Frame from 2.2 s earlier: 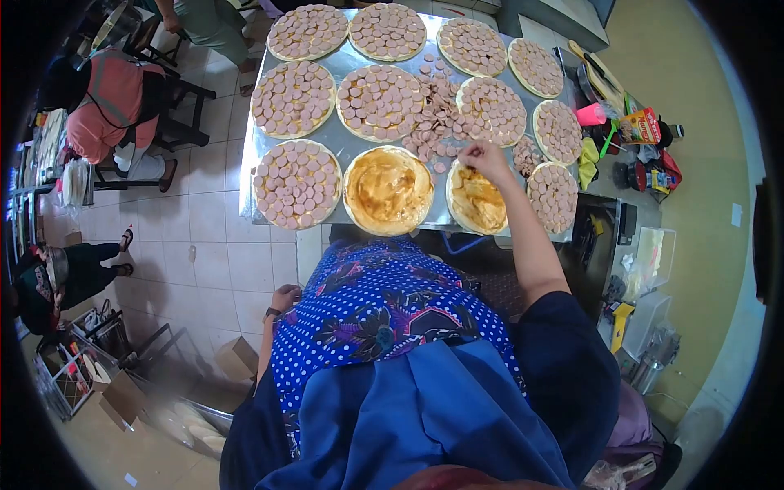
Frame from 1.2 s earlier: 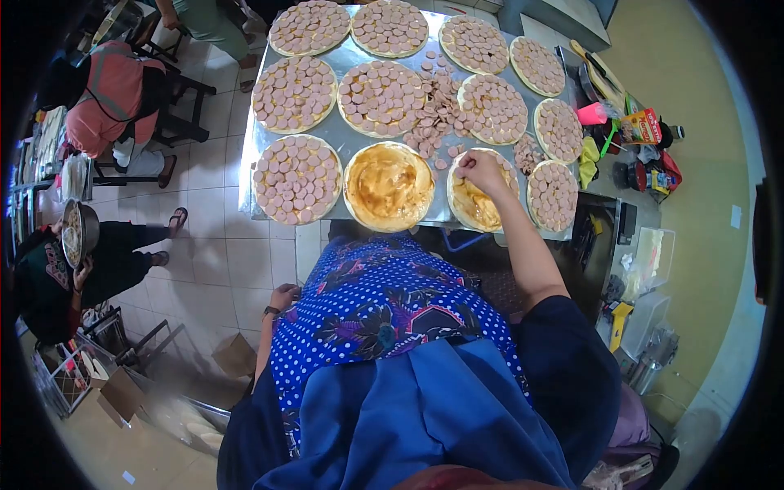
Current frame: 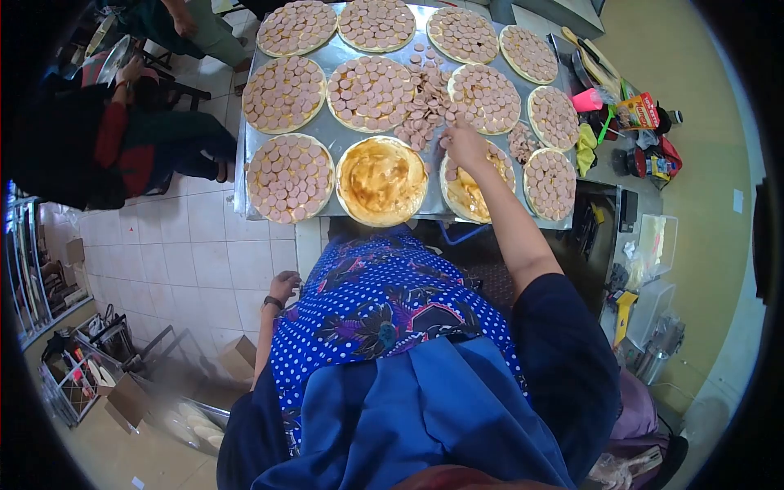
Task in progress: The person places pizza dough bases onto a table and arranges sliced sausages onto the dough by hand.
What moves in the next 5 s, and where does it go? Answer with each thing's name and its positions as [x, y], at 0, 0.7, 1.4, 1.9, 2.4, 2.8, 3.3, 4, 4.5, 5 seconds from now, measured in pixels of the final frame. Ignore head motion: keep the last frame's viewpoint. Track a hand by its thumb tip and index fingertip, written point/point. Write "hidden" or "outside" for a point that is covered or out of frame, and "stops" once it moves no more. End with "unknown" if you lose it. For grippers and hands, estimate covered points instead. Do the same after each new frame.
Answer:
pink sausage slices: [446, 140] [454, 177] hidden hidden hidden hidden hidden hidden hidden hidden
pink sausage slices: hidden hidden [436, 144] [429, 145] [458, 172] [460, 190] hidden hidden hidden hidden
pink sausage slices: hidden hidden hidden hidden hidden hidden [430, 134] [468, 201] hidden hidden
pink sausage slices: hidden hidden hidden hidden hidden hidden hidden hidden [434, 104] [514, 194]
left hand: [296, 276]/[298, 273] [300, 281]/[302, 279] [301, 295]/[303, 293] [302, 279]/[304, 277] [303, 287]/[303, 285] [305, 284]/[305, 281] [295, 289]/[294, 286] [273, 249]/[275, 246] [287, 262]/[289, 258] [300, 254]/[300, 254]
right hand: [447, 142]/[448, 138] [453, 183]/[459, 181] [438, 148]/[440, 144] [429, 144]/[432, 140] [458, 179]/[461, 175] [461, 188]/[466, 188] [433, 137]/[437, 136] [468, 204]/[470, 202] [436, 106]/[438, 102] [513, 192]/[516, 192]

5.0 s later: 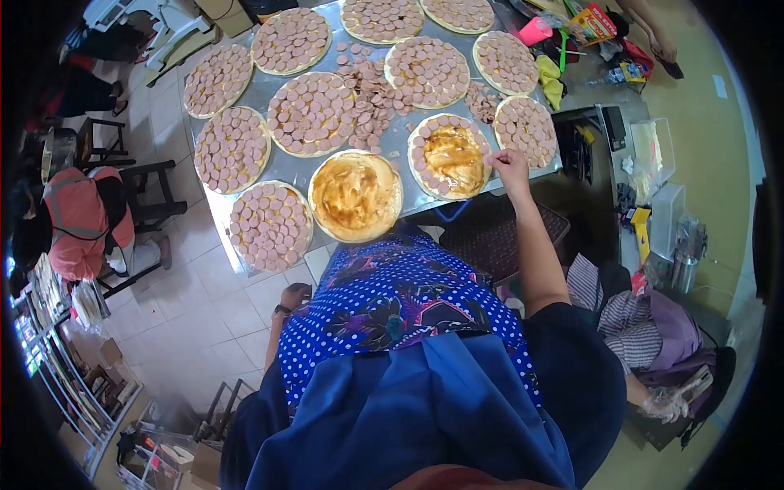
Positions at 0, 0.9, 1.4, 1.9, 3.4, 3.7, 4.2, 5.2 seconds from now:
pink sausage slices: [490, 159] [488, 142] [490, 160] hidden hidden hidden hidden hidden
pink sausage slices: hidden hidden hidden [398, 104] [493, 178] [489, 172] [484, 180] [474, 174]
right hand: [488, 159]/[492, 157] [487, 139]/[493, 141] [492, 157]/[499, 159] [404, 113]/[404, 107] [494, 177]/[497, 175] [490, 174]/[492, 171] [479, 178]/[484, 177] [470, 171]/[470, 169]

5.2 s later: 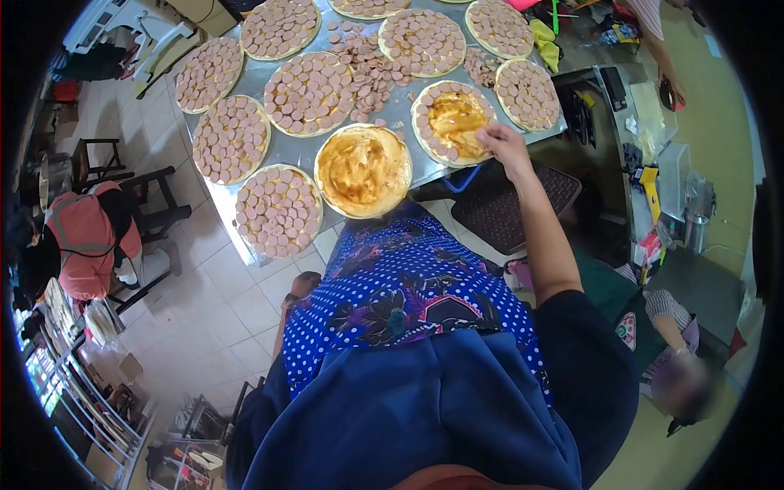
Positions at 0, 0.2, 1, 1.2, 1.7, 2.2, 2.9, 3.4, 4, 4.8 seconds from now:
pink sausage slices: [484, 136] [485, 158] [480, 157] [485, 157] [479, 159] [437, 139] hidden hidden hidden hidden
pink sausage slices: hidden hidden hidden hidden hidden hidden [378, 81] [382, 92] [470, 155] hidden
right hand: [480, 134]/[480, 132] [483, 158]/[484, 157] [479, 158]/[482, 153] [491, 160]/[493, 157] [479, 164]/[479, 160] [440, 139]/[440, 135] [383, 83]/[384, 77] [387, 94]/[384, 94] [466, 156]/[471, 153] [385, 86]/[385, 84]

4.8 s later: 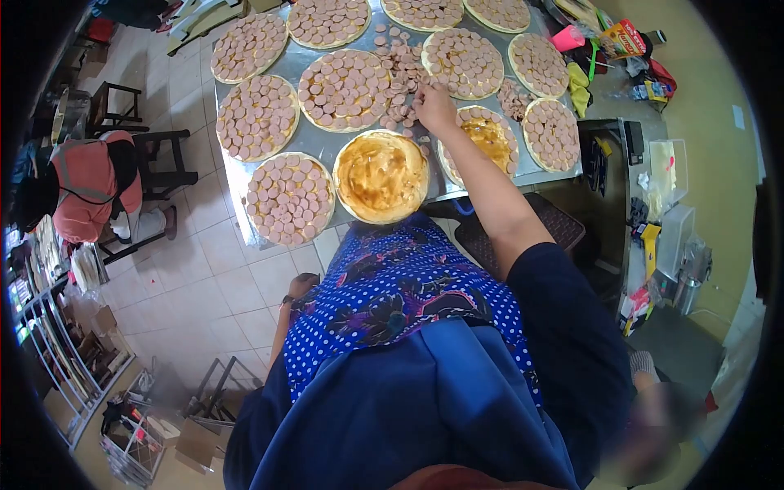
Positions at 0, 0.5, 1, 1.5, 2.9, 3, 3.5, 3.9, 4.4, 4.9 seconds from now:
pink sausage slices: [419, 99] [477, 122] [448, 113] hidden hidden hidden hidden hidden hidden hidden
pink sausage slices: hidden hidden hidden hidden [418, 87] [404, 80] [473, 106] [501, 130] [508, 135] hidden
left hand: [316, 277]/[317, 278] [321, 275]/[322, 274] [320, 268]/[322, 268] [319, 268]/[321, 268] [319, 272]/[320, 270] [318, 273]/[319, 273] [315, 272]/[316, 271] [313, 263]/[316, 260] [301, 272]/[300, 266] [259, 184]/[269, 159]
right hand: [420, 99]/[421, 97] [474, 122]/[478, 119] [453, 112]/[459, 108] [447, 109]/[447, 103] [421, 91]/[417, 85] [413, 86]/[407, 78] [474, 101]/[469, 94] [502, 131]/[504, 126] [507, 135]/[511, 133] [402, 88]/[409, 87]

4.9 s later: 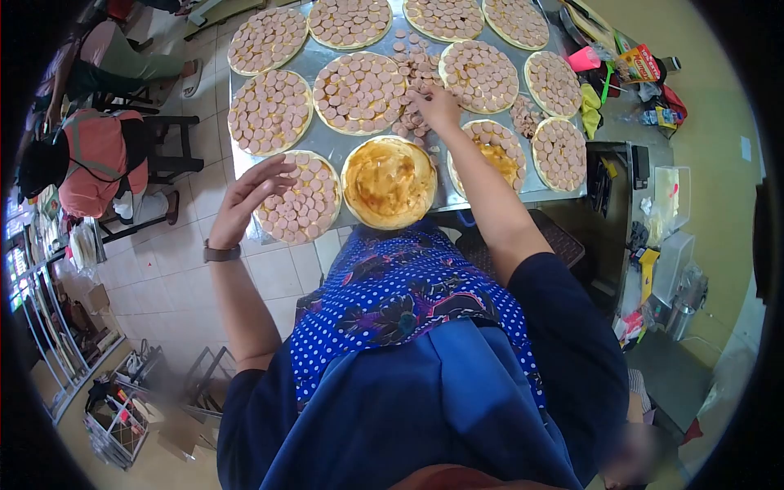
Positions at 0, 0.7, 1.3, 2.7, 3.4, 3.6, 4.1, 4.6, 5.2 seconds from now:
pink sausage slices: [415, 97] [518, 157] [518, 176] hidden hidden hidden hidden hidden hidden
pink sausage slices: hidden hidden hidden [428, 96] [508, 185] [505, 187] [495, 186] hidden hidden
pink sausage slices: hidden hidden hidden hidden hidden hidden hidden [443, 116] [482, 181]
left hand: [270, 182]/[281, 158] [223, 251]/[222, 246] [276, 255]/[276, 252] [290, 265]/[290, 262] [292, 261]/[293, 259] [290, 252]/[291, 248] [288, 259]/[290, 257] [291, 273]/[292, 271] [292, 261]/[293, 259]
right hand: [417, 96]/[424, 96] [520, 156]/[518, 154] [517, 174]/[519, 173] [428, 97]/[430, 92] [507, 183]/[508, 181] [503, 187]/[508, 186] [495, 188]/[502, 187] [443, 119]/[444, 114] [482, 184]/[485, 182]

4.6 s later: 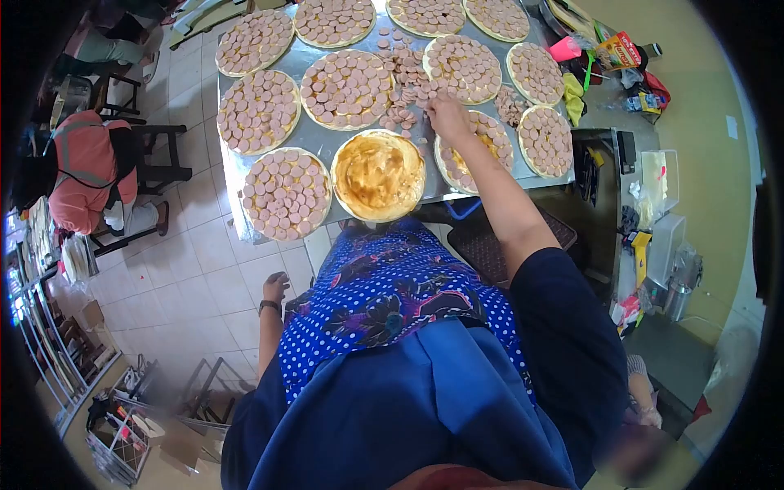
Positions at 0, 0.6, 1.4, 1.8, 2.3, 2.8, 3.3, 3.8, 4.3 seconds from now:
pink sausage slices: [429, 108] [471, 169] hidden hidden hidden hidden hidden hidden hidden
pink sausage slices: hidden hidden [410, 119] [454, 132] [462, 155] [464, 147] [461, 141] [456, 136] [457, 131]
left hand: [284, 274]/[285, 272] [285, 262]/[286, 260] [286, 272]/[288, 270] [284, 263]/[285, 261] stops
right hand: [429, 111]/[430, 105] [471, 172]/[473, 169] [405, 123]/[411, 116] [456, 134]/[458, 135] [465, 158]/[467, 154] [459, 153]/[461, 149] [459, 142]/[463, 139] [457, 132]/[458, 128] [462, 133]/[459, 126]

